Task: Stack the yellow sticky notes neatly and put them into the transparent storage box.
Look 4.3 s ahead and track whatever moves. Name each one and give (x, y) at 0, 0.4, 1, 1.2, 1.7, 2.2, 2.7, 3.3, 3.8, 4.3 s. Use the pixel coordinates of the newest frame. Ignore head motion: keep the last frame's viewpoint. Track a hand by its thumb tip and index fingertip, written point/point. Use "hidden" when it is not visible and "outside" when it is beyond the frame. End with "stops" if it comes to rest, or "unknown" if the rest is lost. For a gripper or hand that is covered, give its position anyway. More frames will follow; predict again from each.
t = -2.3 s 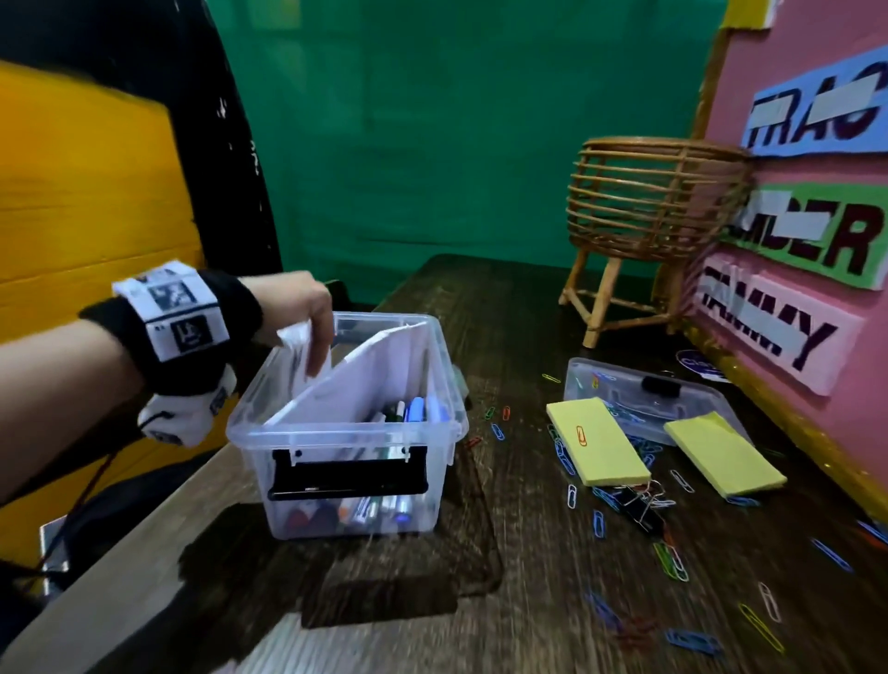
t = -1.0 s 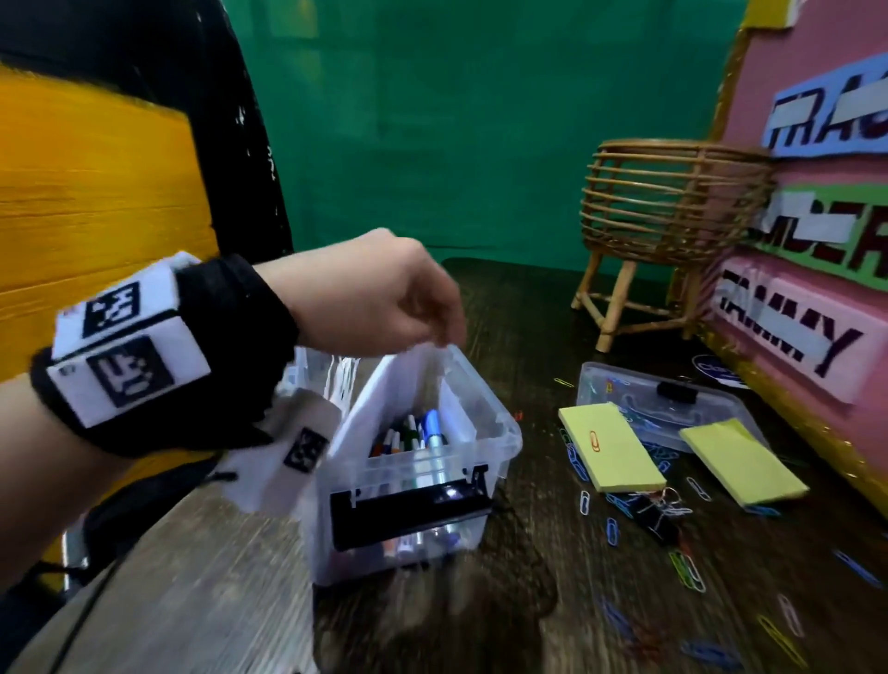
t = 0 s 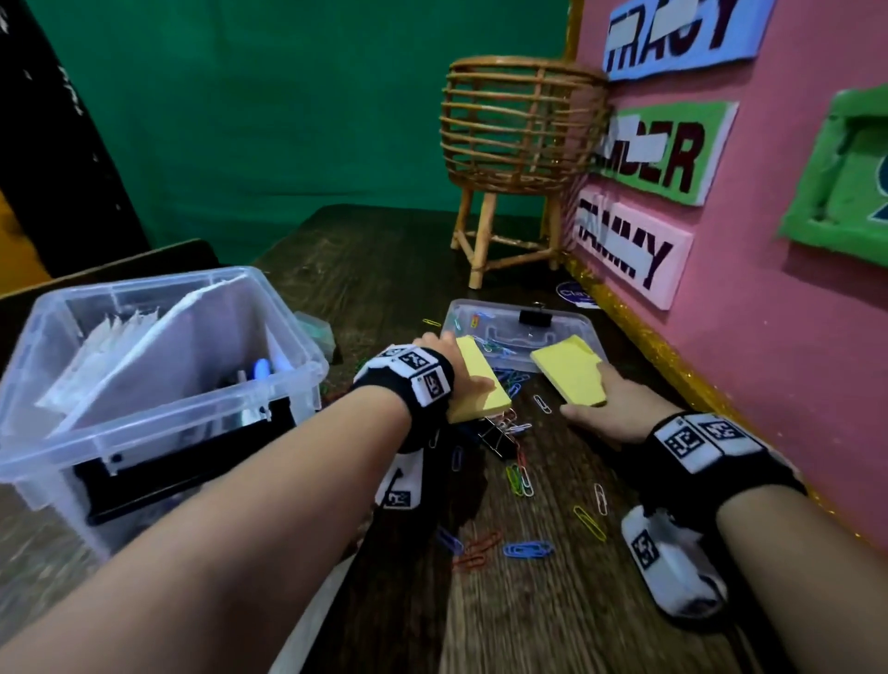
yellow sticky note pad: (479, 382) (497, 419) (546, 445) (550, 418) (558, 368) (537, 267) (553, 401) (500, 485) hidden hidden
yellow sticky note pad: (570, 370) (574, 369) (538, 380) (558, 376) (585, 357) (580, 361) (567, 294) (512, 333) hidden hidden
left hand: (498, 384)/(442, 346) (521, 413)/(469, 345) (568, 317)/(541, 343) (542, 294)/(535, 305) (558, 366)/(536, 349) (515, 251)/(498, 235) (543, 348)/(535, 317) (505, 409)/(499, 279) unknown
right hand: (561, 404)/(604, 359) (539, 410)/(592, 393) (494, 424)/(547, 360) (550, 366)/(578, 344) (589, 372)/(631, 300) (597, 358)/(611, 329) (578, 339)/(588, 281) (502, 440)/(540, 270) unknown

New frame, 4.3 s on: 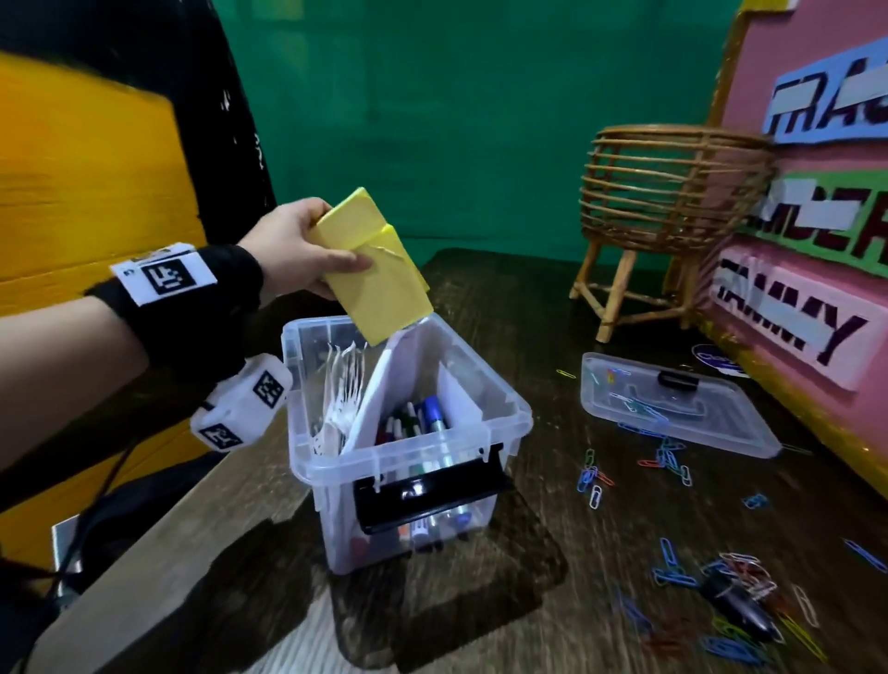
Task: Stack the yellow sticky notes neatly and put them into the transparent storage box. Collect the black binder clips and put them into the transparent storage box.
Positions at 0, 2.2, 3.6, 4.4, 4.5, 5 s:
black binder clip: (677, 381) (677, 381) (691, 384) (705, 472) (700, 496) (700, 530)
bunch of black binder clips: (738, 606) (738, 606) (763, 498) (779, 518) (784, 528) (753, 551)

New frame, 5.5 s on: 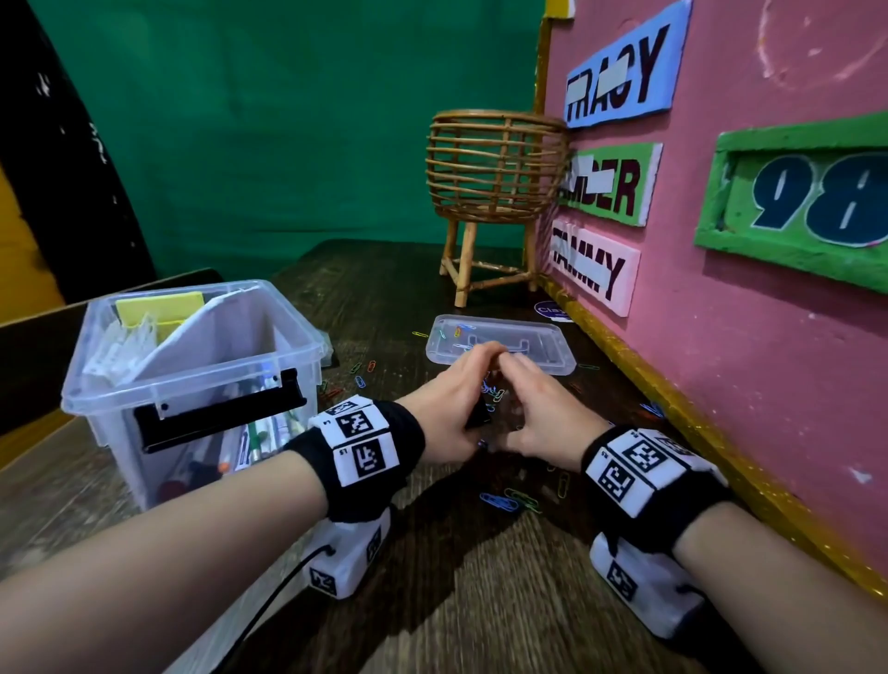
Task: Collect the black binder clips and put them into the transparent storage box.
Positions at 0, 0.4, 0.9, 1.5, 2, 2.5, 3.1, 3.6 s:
black binder clip: (480, 413) (472, 382) (490, 382) (486, 381) (473, 377) (479, 388) (485, 397) (469, 394)
bunch of black binder clips: (502, 416) (494, 394) (505, 399) (524, 448) (504, 376) (521, 379) (512, 397) (512, 392)
left hand: (484, 429)/(501, 346) (504, 387)/(497, 349) (513, 397)/(487, 370) (493, 391)/(479, 371) (508, 379)/(472, 365) (480, 393)/(492, 378) (514, 424)/(516, 368) (493, 403)/(476, 399)
right hand: (481, 444)/(473, 366) (468, 425)/(481, 362) (492, 421)/(501, 430) (523, 445)/(526, 439) (506, 386)/(517, 387) (532, 350)/(512, 349) (512, 399)/(485, 396) (486, 391)/(494, 400)

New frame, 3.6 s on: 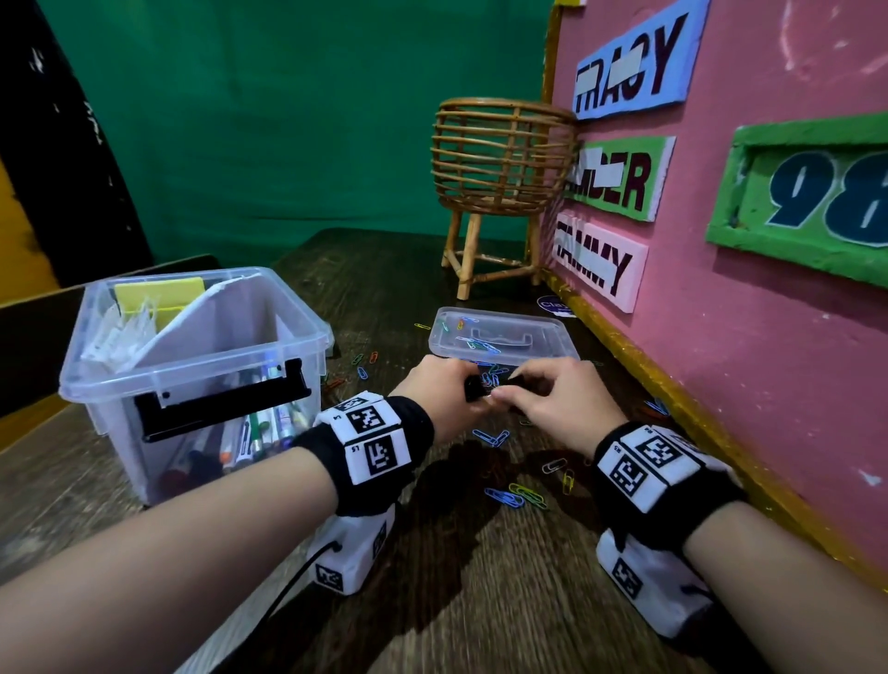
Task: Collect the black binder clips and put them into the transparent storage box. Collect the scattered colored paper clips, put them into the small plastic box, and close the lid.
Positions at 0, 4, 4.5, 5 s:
colored paper clips: (519, 472) (519, 472) (519, 472) (517, 403)

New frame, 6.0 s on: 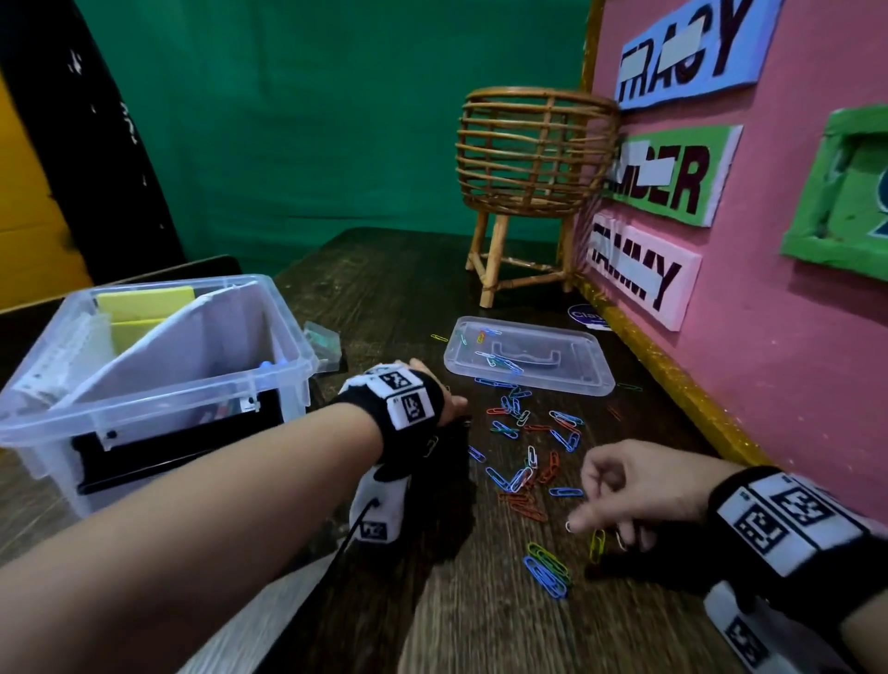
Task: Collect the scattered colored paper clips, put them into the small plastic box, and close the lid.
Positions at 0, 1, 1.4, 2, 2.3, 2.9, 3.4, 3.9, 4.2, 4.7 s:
colored paper clips: (527, 459) (527, 456) (535, 438) (537, 452) (553, 473) (553, 473) (553, 473) (553, 473) (553, 473) (564, 434)
small clear plastic box: (322, 347) hidden hidden (431, 380) (428, 381) (560, 486) (574, 524) (588, 497) (633, 427) (658, 420)
right hand: (560, 526)/(590, 501) (568, 568)/(535, 553) (574, 458)/(563, 450) (581, 423)/(576, 437) (610, 426)/(601, 422) (542, 522)/(539, 456) (572, 578)/(540, 466) (602, 456)/(593, 448) (664, 423)/(653, 361) (689, 422)/(698, 379)

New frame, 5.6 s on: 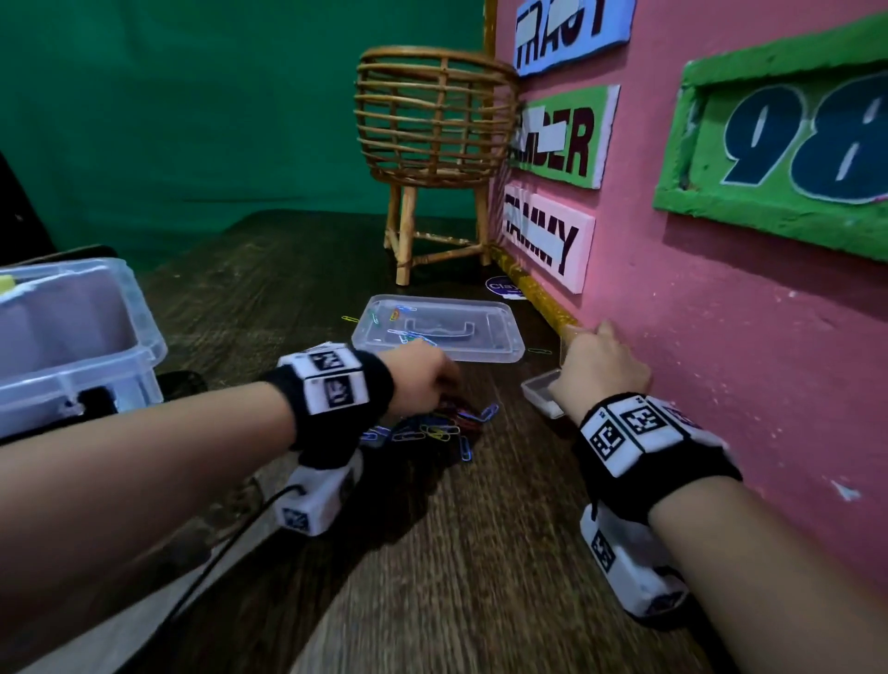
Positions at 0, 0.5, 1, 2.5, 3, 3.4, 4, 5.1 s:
colored paper clips: (437, 424) (435, 416) (423, 420) (441, 452) (441, 452) (459, 447) (451, 459) (387, 452)
small clear plastic box: (547, 392) (543, 385) (538, 388) (483, 405) (498, 399) (537, 365) (538, 367) (491, 430)
left hand: (435, 380)/(454, 388) (433, 368)/(441, 374) (395, 408)/(345, 401) (486, 380)/(497, 369) (453, 382)/(495, 389) (484, 421)/(486, 394) (466, 451)/(467, 443) (443, 399)/(458, 384)
right hand: (559, 384)/(576, 350) (554, 381)/(563, 351) (559, 387)/(561, 353) (502, 389)/(481, 359) (517, 384)/(501, 350) (567, 371)/(567, 327) (566, 381)/(570, 333) (525, 421)/(486, 385)

